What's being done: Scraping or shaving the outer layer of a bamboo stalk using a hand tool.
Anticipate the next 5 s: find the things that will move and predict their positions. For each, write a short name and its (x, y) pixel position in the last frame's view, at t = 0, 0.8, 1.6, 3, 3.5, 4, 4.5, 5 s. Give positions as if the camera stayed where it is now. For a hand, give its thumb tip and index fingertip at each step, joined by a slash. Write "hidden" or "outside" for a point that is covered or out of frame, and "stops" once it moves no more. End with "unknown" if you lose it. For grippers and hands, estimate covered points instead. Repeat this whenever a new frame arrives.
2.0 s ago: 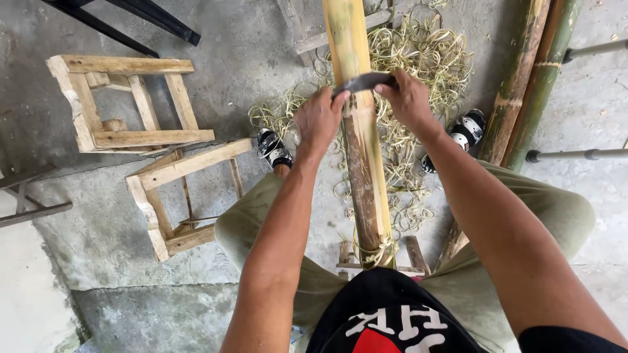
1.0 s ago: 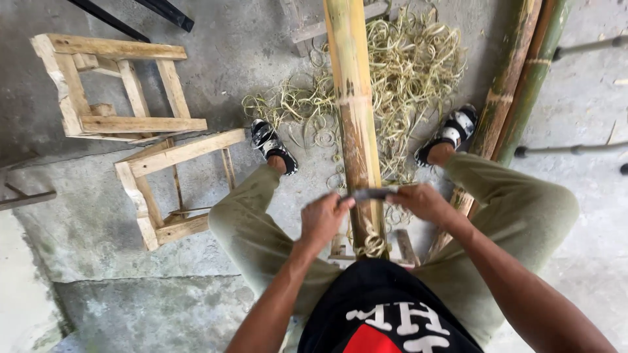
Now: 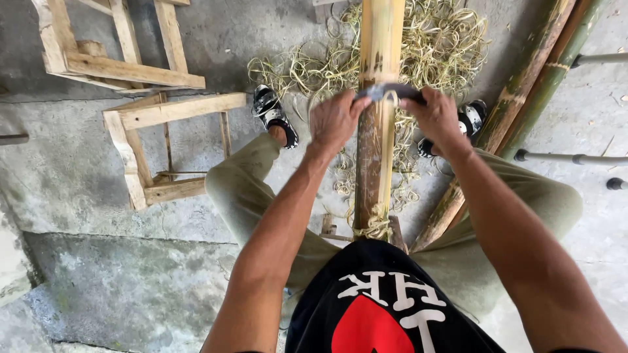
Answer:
curved sickle knife: (385, 90) (385, 48) (377, 157) (377, 198) (375, 171) (391, 59) (390, 63) (377, 213)
left hand: (369, 99)/(352, 111) (370, 53)/(354, 67) (363, 162)/(350, 169) (359, 197)/(342, 202) (354, 180)/(340, 187) (367, 69)/(359, 81) (369, 71)/(356, 81) (358, 213)/(344, 213)
right hand: (402, 102)/(415, 106) (409, 51)/(422, 60) (410, 160)/(416, 169) (402, 169)/(402, 148) (394, 80)/(419, 68) (423, 66)/(436, 67) (421, 69)/(436, 77) (405, 225)/(415, 233)

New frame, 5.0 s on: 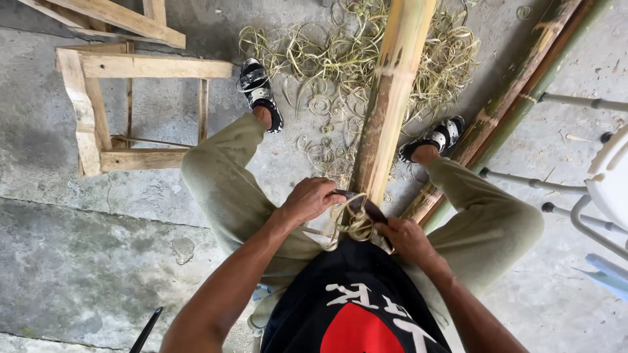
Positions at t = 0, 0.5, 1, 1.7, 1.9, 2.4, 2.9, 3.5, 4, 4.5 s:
curved sickle knife: (360, 201) (416, 13) (388, 98) (396, 51) (407, 19) (381, 117) (371, 134) (394, 72) (357, 206) (394, 60)
left hand: (345, 199)/(329, 197) (397, 19)/(380, 27) (371, 100)/(355, 108) (377, 52)/(363, 64) (388, 27)/(372, 35) (365, 119)/(346, 125) (353, 136)/(339, 144) (379, 76)/(361, 80) (344, 200)/(333, 201) (375, 66)/(358, 74)
right hand: (384, 216)/(391, 224) (436, 23)/(450, 29) (409, 106)/(421, 118) (418, 57)/(430, 65) (424, 36)/(445, 43) (402, 126)/(411, 136) (392, 140)/(397, 146) (411, 82)/(423, 89) (384, 210)/(392, 214) (411, 69)/(421, 74)

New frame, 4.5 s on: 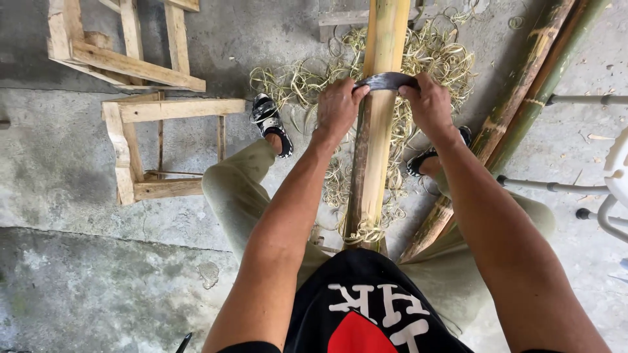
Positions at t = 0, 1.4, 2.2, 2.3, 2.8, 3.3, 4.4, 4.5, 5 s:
curved sickle knife: (385, 80) (377, 125) (376, 163) (372, 176) (340, 167) (246, 120) (388, 75) (392, 50) (390, 86)
partly shaved yellow bamboo pole: (380, 98) (380, 98) (380, 98) (380, 98) (380, 98) (380, 81) (380, 100) stops
left hand: (368, 87)/(354, 96) (362, 134)/(349, 134) (360, 169)/(346, 171) (357, 183)/(344, 185) (316, 192)/(312, 201) (246, 161)/(256, 175) (375, 77)/(363, 89) (379, 54)/(362, 64) (374, 90)/(355, 96)
right hand: (401, 86)/(413, 89) (400, 132)/(414, 138) (396, 166)/(406, 173) (394, 182)/(404, 188) (421, 195)/(422, 188) (352, 171)/(386, 167) (404, 81)/(408, 87) (411, 57)/(415, 62) (402, 95)/(414, 99)

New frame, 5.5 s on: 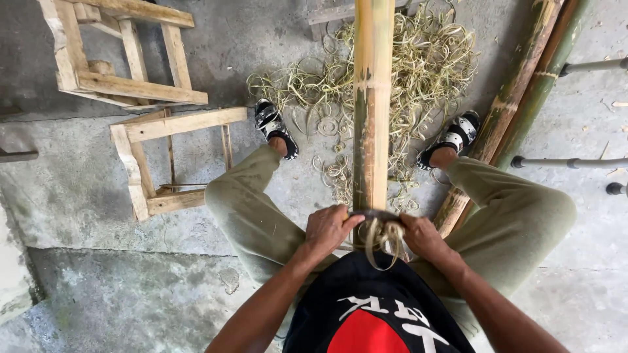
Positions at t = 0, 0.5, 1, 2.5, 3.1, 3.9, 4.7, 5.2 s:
curved sickle knife: (373, 215) (378, 40) (379, 112) (375, 152) (377, 84) (375, 187) (378, 50) (378, 150)
left hand: (362, 219)/(343, 224) (361, 46)/(343, 59) (363, 116)/(347, 126) (364, 157)/(347, 162) (363, 88)/(348, 99) (362, 192)/(347, 191) (364, 59)/(347, 66) (363, 157)/(349, 158)
right hand: (396, 214)/(405, 218) (393, 46)/(410, 53) (393, 119)/(409, 123) (393, 156)/(405, 164) (397, 83)/(408, 91) (391, 194)/(406, 204) (389, 54)/(410, 59) (396, 156)/(410, 164)

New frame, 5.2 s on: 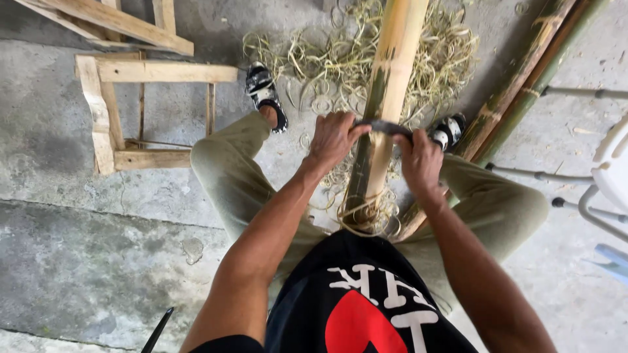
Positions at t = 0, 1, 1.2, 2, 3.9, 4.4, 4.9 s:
curved sickle knife: (384, 126) (410, 18) (404, 46) (356, 155) (250, 110) stops
left hand: (370, 130)/(353, 130) (392, 29)/(374, 32) (386, 56)/(368, 52) (336, 175)/(327, 182) (250, 143)/(240, 141) stops
right hand: (400, 135)/(411, 146) (432, 42)/(451, 42) (432, 59)/(444, 65) (422, 164)/(414, 177) unknown

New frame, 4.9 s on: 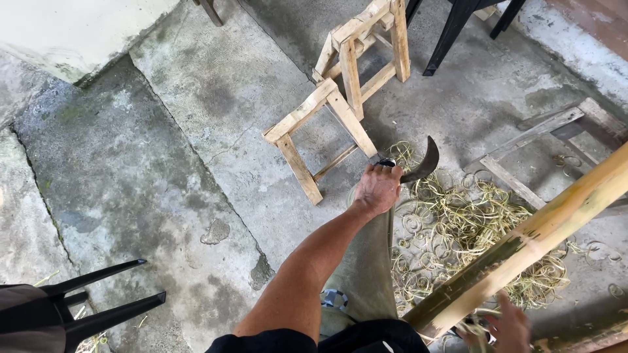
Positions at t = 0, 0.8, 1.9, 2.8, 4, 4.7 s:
curved sickle knife: (421, 171) (425, 170) (419, 175) (469, 181) (525, 248) (400, 324)
partly shaved yellow bamboo pole: (534, 238) (524, 237) (518, 237) (514, 243) (494, 244) (494, 244)
left hand: (397, 186)/(394, 177) (398, 185)/(396, 177) (393, 187)/(391, 178) (447, 204)/(439, 198) (523, 244)/(504, 232) (406, 318)/(387, 303)
right hand: (492, 289)/(491, 297) (447, 264)/(476, 291) (435, 265)/(452, 271) (444, 262)/(466, 282) (525, 259)/(524, 268) (402, 342)/(401, 346)

